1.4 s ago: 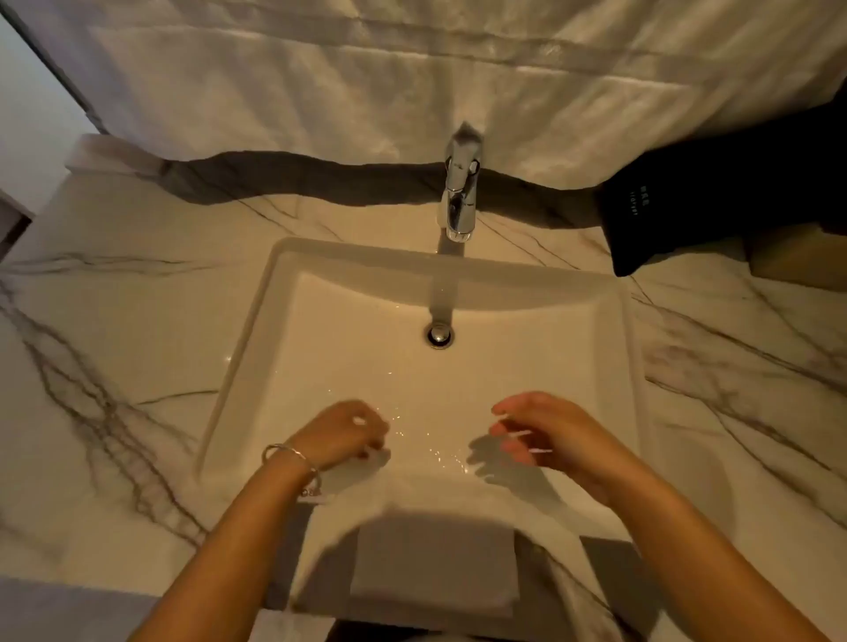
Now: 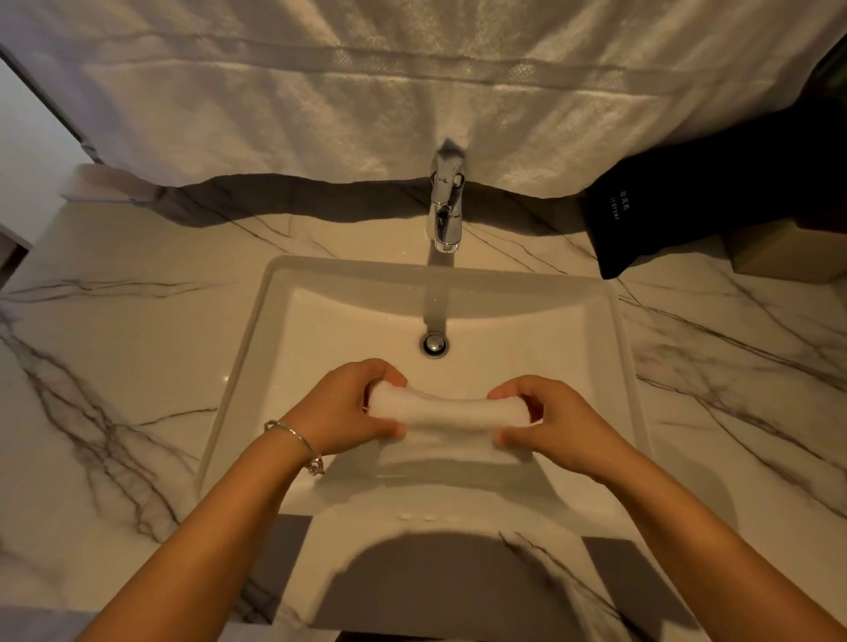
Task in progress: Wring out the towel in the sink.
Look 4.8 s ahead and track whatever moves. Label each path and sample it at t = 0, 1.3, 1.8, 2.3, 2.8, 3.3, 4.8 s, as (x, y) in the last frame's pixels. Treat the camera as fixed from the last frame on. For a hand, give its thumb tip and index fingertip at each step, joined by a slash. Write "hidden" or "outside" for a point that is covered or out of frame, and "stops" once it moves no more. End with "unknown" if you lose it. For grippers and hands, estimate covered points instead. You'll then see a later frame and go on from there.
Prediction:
small white towel: (450, 417) (467, 420) (507, 400) (464, 392) (498, 385) (472, 364) (472, 339)
left hand: (399, 428)/(406, 387) (430, 450)/(403, 396) (440, 366)/(461, 337) (441, 407)/(442, 403) (440, 369)/(449, 345) (465, 392)/(465, 392) (486, 399)/(482, 378)
right hand: (495, 438)/(488, 403) (491, 446)/(500, 399) (482, 337)/(429, 415) (476, 414)/(476, 379) (472, 345)/(460, 399) (478, 373)/(473, 330) (474, 323)/(459, 288)

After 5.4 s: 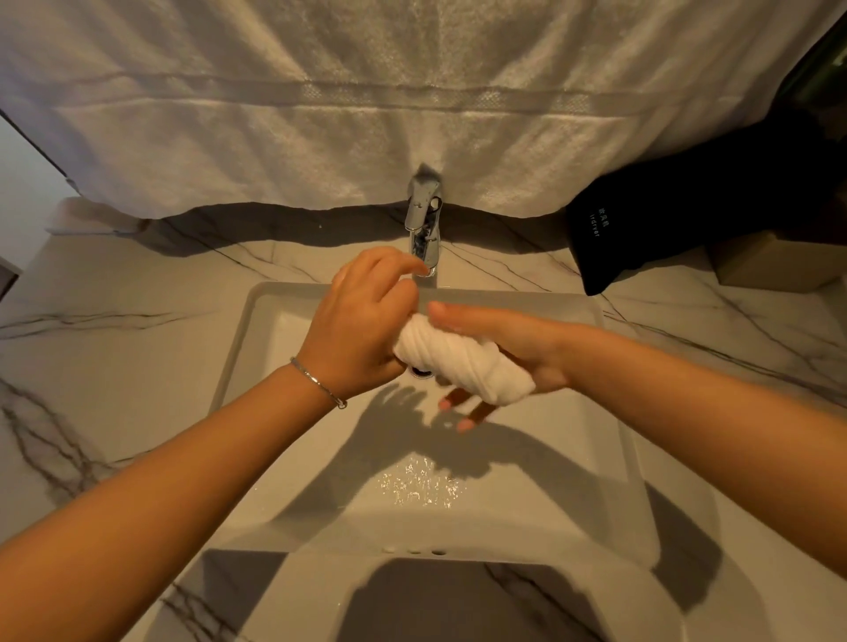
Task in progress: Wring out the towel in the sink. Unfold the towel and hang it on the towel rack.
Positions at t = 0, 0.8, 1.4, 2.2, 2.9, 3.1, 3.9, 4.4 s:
small white towel: (458, 359) (425, 381) (440, 378) (454, 368) (444, 378) (449, 401) (415, 364) (327, 432)
left hand: (431, 332)/(406, 306) (427, 415)/(412, 405) (414, 399)/(413, 390) (408, 354)/(411, 292) (497, 430)/(468, 355) (468, 438)/(440, 363) (274, 280)/(282, 285) (400, 248)/(417, 267)
right hand: (420, 321)/(416, 361) (440, 376)/(423, 338) (445, 412)/(444, 388) (472, 329)/(439, 373) (457, 365)/(471, 363) (478, 373)/(492, 383) (598, 390)/(592, 321) (428, 422)/(408, 368)

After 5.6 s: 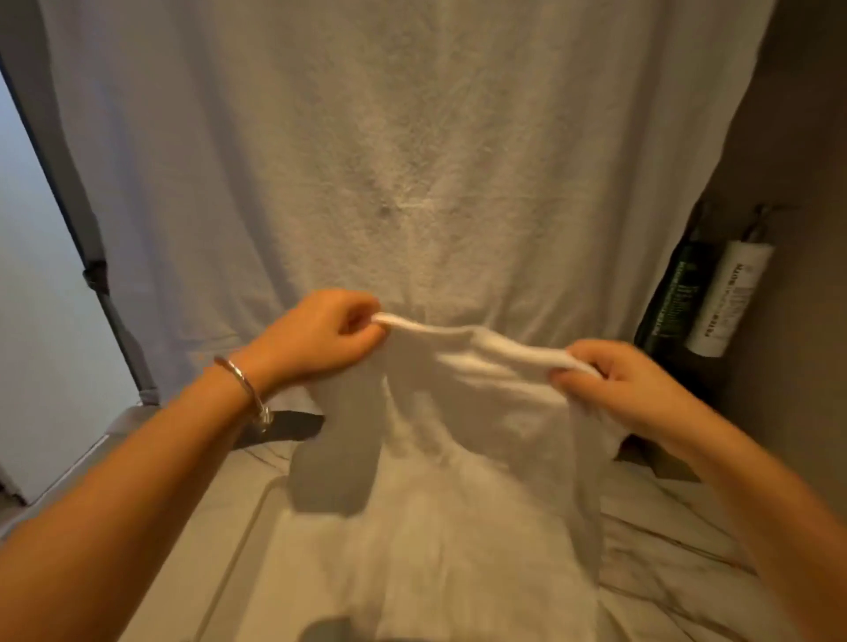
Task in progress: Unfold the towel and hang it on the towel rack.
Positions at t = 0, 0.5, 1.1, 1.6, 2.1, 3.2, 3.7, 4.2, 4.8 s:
small white towel: (457, 490) (521, 549) hidden hidden hidden hidden hidden hidden hidden
left hand: (393, 317)/(365, 338) (442, 422)/(417, 434) outside unknown
right hand: (546, 372)/(551, 390) (642, 462)/(644, 484) unknown

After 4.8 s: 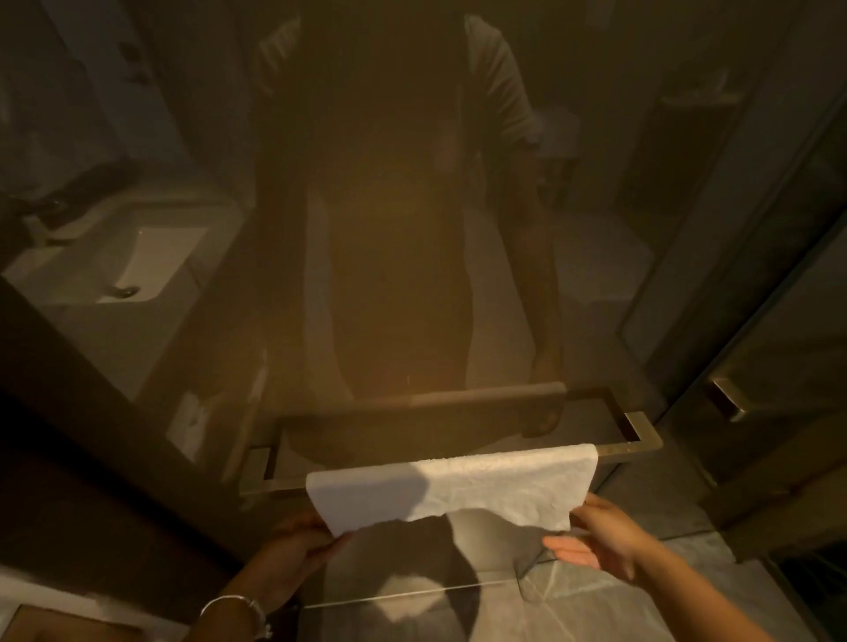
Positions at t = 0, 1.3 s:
left hand: (334, 548)/(342, 518) (350, 576)/(352, 566)
right hand: (552, 501)/(546, 499) (559, 558)/(565, 539)

